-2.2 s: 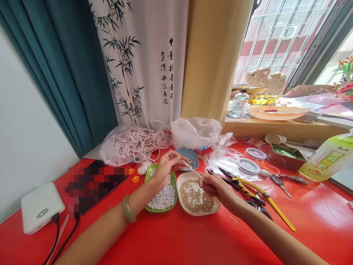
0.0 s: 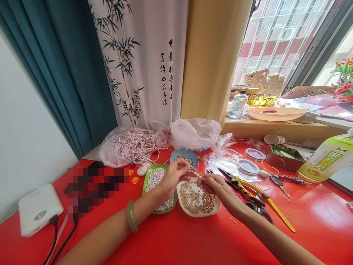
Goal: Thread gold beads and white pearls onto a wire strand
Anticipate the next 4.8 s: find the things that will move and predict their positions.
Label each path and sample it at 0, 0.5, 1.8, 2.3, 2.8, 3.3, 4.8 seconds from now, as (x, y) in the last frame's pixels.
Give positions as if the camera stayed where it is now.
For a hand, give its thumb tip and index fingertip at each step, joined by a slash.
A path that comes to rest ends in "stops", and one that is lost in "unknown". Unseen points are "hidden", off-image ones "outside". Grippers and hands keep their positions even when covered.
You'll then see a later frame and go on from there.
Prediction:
wire strand with pearls and gold beads: (195, 174) (197, 174) (200, 178) (199, 179) (201, 175) (200, 182) (195, 183)
left hand: (192, 165)/(188, 167) (194, 168)/(190, 170) (200, 173)/(196, 176) (199, 175)/(197, 178) (192, 168)/(191, 170) (200, 187)/(201, 187) (171, 170)/(172, 170)
right hand: (203, 179)/(201, 188) (202, 179)/(201, 188) (206, 183)/(204, 190) (203, 183)/(202, 194) (214, 173)/(215, 186) (201, 179)/(199, 183) (196, 185)/(198, 188)

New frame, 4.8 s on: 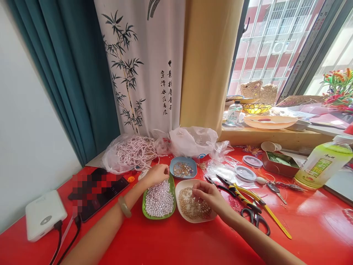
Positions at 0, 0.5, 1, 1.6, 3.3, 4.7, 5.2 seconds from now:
left hand: (170, 177)/(171, 176) (189, 184)/(190, 182) (191, 187)/(190, 182) (191, 187)/(191, 184) (189, 209)/(192, 204) (189, 182)/(189, 180) (190, 182)/(189, 180)
right hand: (193, 190)/(195, 194) (194, 192)/(198, 198) (195, 194)/(198, 198) (195, 194)/(197, 197) (195, 189)/(193, 183) (192, 190)/(192, 192) (192, 191)/(192, 193)

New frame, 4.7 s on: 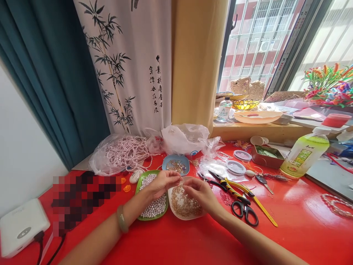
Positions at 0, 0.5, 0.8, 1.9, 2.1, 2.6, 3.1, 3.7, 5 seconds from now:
left hand: (181, 179)/(181, 177) (181, 179)/(180, 177) (181, 179)/(179, 176) (180, 179)/(180, 178) (180, 180)/(180, 178) (181, 180)/(180, 178) (183, 183)/(181, 178) (181, 210)/(185, 213) (182, 179)/(181, 176)

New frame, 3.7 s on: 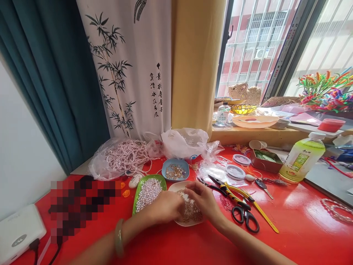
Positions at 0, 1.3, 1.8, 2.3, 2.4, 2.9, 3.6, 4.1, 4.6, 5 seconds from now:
left hand: (181, 216)/(184, 219) (182, 184)/(180, 181) (182, 184)/(180, 181) (181, 184)/(180, 181) (181, 183)/(180, 181) (176, 191)/(179, 192) (158, 197)/(161, 196) (176, 180)/(177, 178) (178, 182)/(178, 180) (180, 184)/(179, 181)

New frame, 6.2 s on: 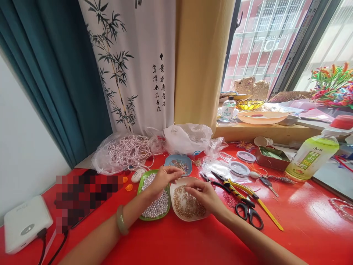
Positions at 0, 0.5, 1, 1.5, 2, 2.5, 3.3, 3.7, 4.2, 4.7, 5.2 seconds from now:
wire strand with pearls and gold beads: (185, 183) (189, 180) (191, 184) (184, 178) (177, 174) (176, 172) (177, 170) (176, 168) (178, 168) stops
left hand: (183, 174)/(184, 175) (186, 173)/(193, 180) (193, 189)/(192, 187) (174, 164)/(171, 165) (163, 157)/(160, 156) (163, 155)/(160, 155) (161, 155)/(159, 154) (161, 155)/(158, 154) (161, 155)/(159, 155) (162, 157)/(160, 156) (164, 158)/(161, 157)
right hand: (187, 188)/(186, 193) (191, 183)/(189, 181) (191, 182)/(189, 185) (194, 178)/(187, 183) (193, 187)/(190, 188) (192, 189)/(189, 188) (192, 188)/(193, 192) (194, 184)/(194, 190) (196, 184)/(194, 187) (197, 181)/(194, 189) (199, 182)/(195, 191)

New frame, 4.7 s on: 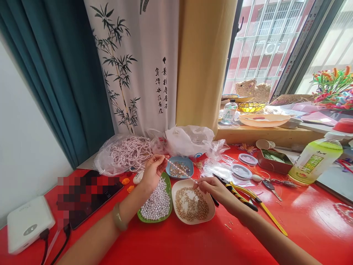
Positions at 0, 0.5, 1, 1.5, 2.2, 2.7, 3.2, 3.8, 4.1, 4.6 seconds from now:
wire strand with pearls and gold beads: (181, 171) (181, 171) (182, 171) (184, 170) (186, 172) (186, 171) (187, 171) stops
left hand: (164, 159)/(162, 158) (166, 159)/(163, 159) (167, 160)/(165, 160) (169, 161)/(166, 161) (172, 163)/(169, 163) (171, 163)/(168, 163) (173, 164)/(170, 164) stops
right hand: (199, 184)/(196, 192) (201, 185)/(197, 194) (202, 185)/(200, 195) (205, 182)/(205, 191) (204, 184)/(204, 192) (205, 179)/(202, 190) (204, 182)/(202, 190) (205, 179)/(205, 189) (201, 188)/(203, 195) (201, 181)/(198, 192)

